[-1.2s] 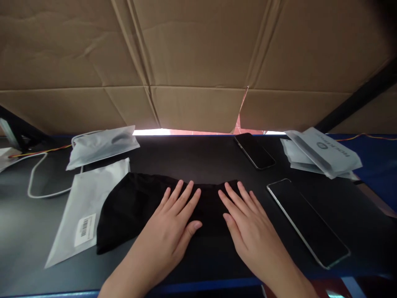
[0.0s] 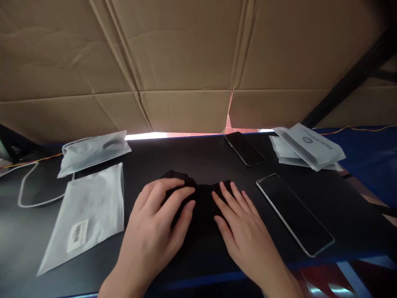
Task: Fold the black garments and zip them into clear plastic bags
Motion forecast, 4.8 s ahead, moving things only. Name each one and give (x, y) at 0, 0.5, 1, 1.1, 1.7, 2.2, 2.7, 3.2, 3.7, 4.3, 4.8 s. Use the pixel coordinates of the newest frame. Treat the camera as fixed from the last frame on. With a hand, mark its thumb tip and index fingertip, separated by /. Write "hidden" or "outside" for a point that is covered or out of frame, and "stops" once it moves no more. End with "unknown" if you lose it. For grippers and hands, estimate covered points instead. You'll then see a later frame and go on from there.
black garment: (198, 214) (194, 215) (197, 213) (213, 211) (218, 216) (208, 215) (219, 208) (211, 219) (211, 207) (193, 212) (184, 216)
frosted zip bag with barcode label: (87, 214) (87, 214) (87, 214) (87, 214) (87, 214) (134, 220) (161, 217) (154, 212) (152, 200) (152, 209) (149, 214)
left hand: (190, 203)/(195, 192) (178, 204)/(176, 177) (175, 197)/(176, 173) (203, 205)/(206, 177) (203, 212)/(201, 183) (155, 217)/(160, 208) (147, 203)/(154, 196) (156, 203)/(160, 199) (169, 204)/(176, 205) (173, 203)/(181, 204) (161, 205)/(168, 184)
right hand: (216, 217)/(210, 194) (216, 217)/(210, 193) (230, 215)/(232, 185) (244, 210)/(241, 184) (232, 219)/(227, 192) (219, 226)/(204, 213) (188, 243)/(175, 239) (217, 250)/(202, 210) (218, 213)/(211, 198) (172, 241)/(164, 218) (159, 246)/(156, 211)

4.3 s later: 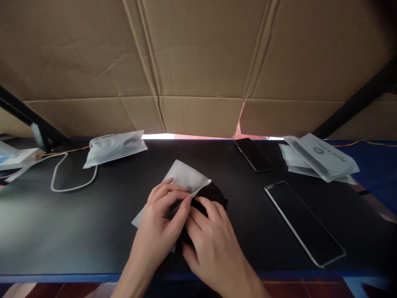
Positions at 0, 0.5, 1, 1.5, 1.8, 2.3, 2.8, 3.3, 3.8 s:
black garment: (205, 209) (197, 211) (188, 218) (182, 224) (175, 218) (167, 214) (169, 220) (166, 232) (169, 231)
frosted zip bag with barcode label: (174, 199) (167, 205) (170, 212) (167, 215) (172, 217) (164, 212) (168, 219) (167, 229) (168, 228)
left hand: (188, 197)/(194, 200) (175, 199)/(180, 181) (183, 219)/(187, 186) (174, 201)/(174, 180) (177, 211)/(178, 179) (165, 197)/(162, 171) (174, 195)/(174, 176) (197, 178)/(195, 188) (199, 172)/(194, 185)
right hand: (184, 233)/(178, 211) (173, 236)/(171, 204) (155, 226)/(150, 201) (183, 253)/(177, 221) (167, 229)/(151, 213) (172, 236)/(166, 215) (204, 216)/(185, 215) (200, 181)/(200, 193) (188, 204)/(189, 207)

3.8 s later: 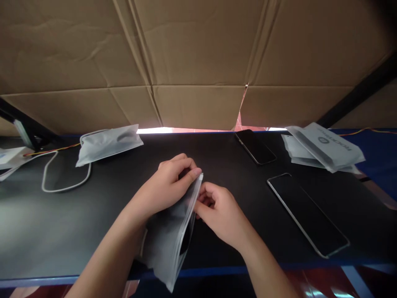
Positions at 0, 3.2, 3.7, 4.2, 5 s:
black garment: (169, 232) hidden (198, 223) (195, 216) (190, 207)
frosted zip bag with barcode label: (167, 232) hidden (196, 226) (193, 219) (188, 209)
right hand: (189, 202)/(190, 204) (218, 214)/(216, 191) (222, 215)/(217, 194) (219, 214)/(217, 191) (217, 251)/(211, 251)

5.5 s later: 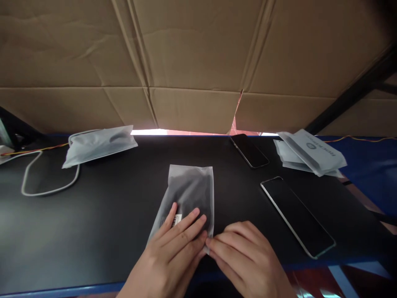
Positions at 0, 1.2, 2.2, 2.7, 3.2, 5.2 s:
black garment: (187, 209) (185, 224) (188, 226) (220, 212) (219, 213) (167, 213)
frosted zip bag with barcode label: (185, 211) (182, 228) (185, 228) (114, 220) (71, 221) (71, 221)
left hand: (193, 246)/(209, 238) (201, 281)/(210, 276) (189, 251)/(185, 204) (111, 229)/(115, 201) (131, 216)/(135, 189) unknown
right hand: (215, 246)/(206, 246) (217, 182)/(213, 185) (205, 224)/(188, 215) (241, 213)/(228, 201) (242, 216)/(235, 191) (238, 216)/(228, 205)

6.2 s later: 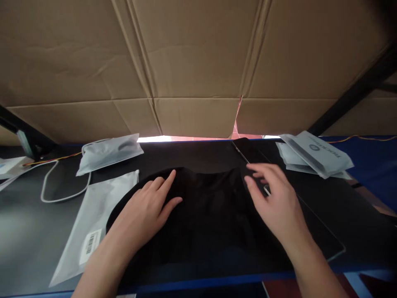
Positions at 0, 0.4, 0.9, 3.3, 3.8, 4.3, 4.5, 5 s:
black garment: (198, 222) (199, 215) (203, 216) (190, 226) (185, 223) (190, 220) (190, 221) (219, 218)
left hand: (178, 195)/(175, 172) (181, 226)/(193, 204) (206, 218)/(209, 188) (165, 238)/(177, 230) (207, 227)/(211, 198) unknown
right hand: (250, 178)/(247, 169) (246, 204)/(239, 203) (247, 207)/(234, 188) (256, 236)/(252, 227) (223, 216)/(213, 195) (236, 219)/(232, 195) (234, 220)/(230, 196) (238, 219)/(231, 197)

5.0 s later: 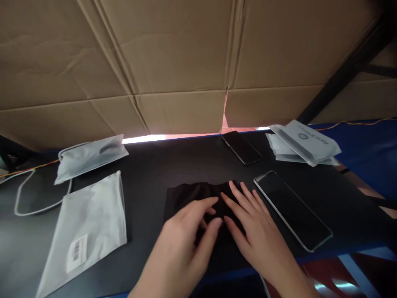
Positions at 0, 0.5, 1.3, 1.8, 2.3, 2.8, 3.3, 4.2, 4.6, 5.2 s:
black garment: (205, 217) (197, 217) (214, 224) (213, 228) (214, 219) (209, 227) (220, 210) (184, 219) (178, 219) (176, 218)
frosted zip bag with barcode label: (88, 228) (88, 228) (88, 228) (82, 229) (162, 216) (140, 213) (149, 211) (153, 203) (148, 208) (147, 216)
left hand: (214, 218)/(218, 201) (174, 216)/(165, 188) (224, 223)/(218, 191) (127, 212)/(125, 200) (150, 220)/(146, 225) (153, 212)/(154, 219) (174, 211)/(174, 221) (163, 207)/(176, 199) (159, 224)/(171, 196) (164, 220)/(173, 190)
right hand: (226, 216)/(219, 193) (223, 223)/(217, 197) (256, 206)/(245, 186) (232, 224)/(220, 206) (181, 246)/(168, 237) (217, 255)/(198, 235) (230, 211)/(218, 198) (176, 235)/(167, 217) (163, 251)/(152, 233) (160, 234)/(154, 230)

